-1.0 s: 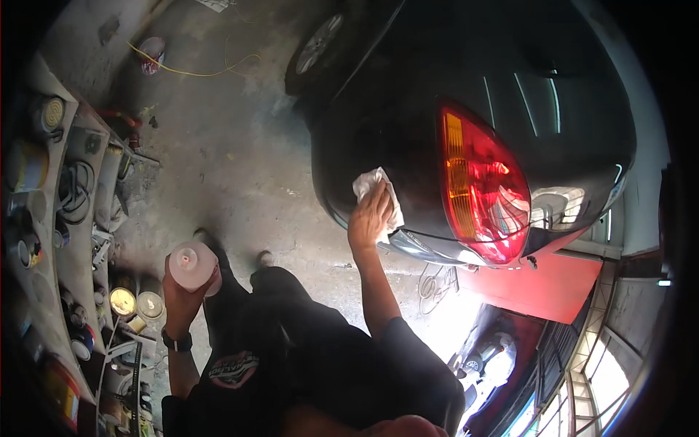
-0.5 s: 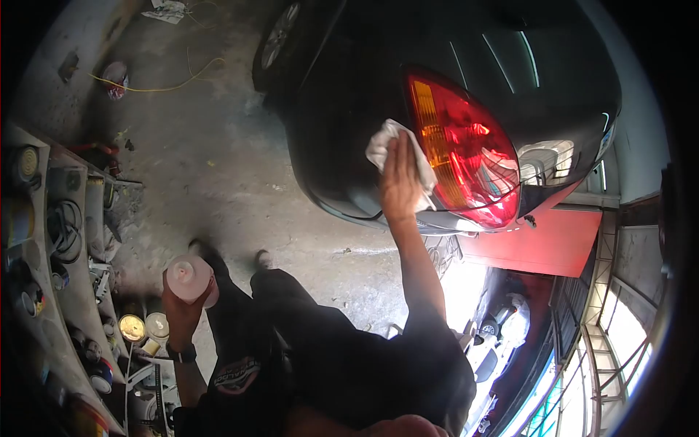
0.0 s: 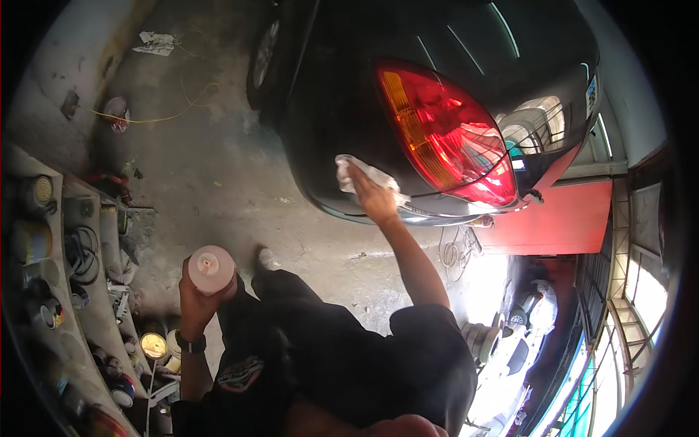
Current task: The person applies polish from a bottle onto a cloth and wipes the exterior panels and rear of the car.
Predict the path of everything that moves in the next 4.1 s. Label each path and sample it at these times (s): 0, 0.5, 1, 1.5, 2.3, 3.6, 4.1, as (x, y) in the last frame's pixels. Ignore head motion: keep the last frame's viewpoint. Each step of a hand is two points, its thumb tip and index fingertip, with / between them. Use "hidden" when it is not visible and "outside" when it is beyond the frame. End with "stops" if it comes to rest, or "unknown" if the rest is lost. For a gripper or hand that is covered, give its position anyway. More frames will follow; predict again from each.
pink polish bottle: (212, 270) (273, 254) (288, 251) (217, 276) (150, 284) (142, 293) (125, 289)
white wiping cloth: (366, 179) (254, 200) (381, 167) (226, 233) (183, 263) (157, 275) (134, 273)
left hand: (233, 281)/(208, 255) (292, 269)/(258, 206) (310, 267)/(281, 218) (231, 294)/(216, 254) (159, 297)/(143, 255) (160, 316)/(143, 276) (146, 311)/(124, 269)
right hand: (363, 189)/(352, 167) (286, 196)/(269, 196) (365, 183)/(366, 162) (254, 217)/(230, 202) (250, 321)/(251, 318) (234, 299)/(233, 291) (271, 328)/(272, 322)

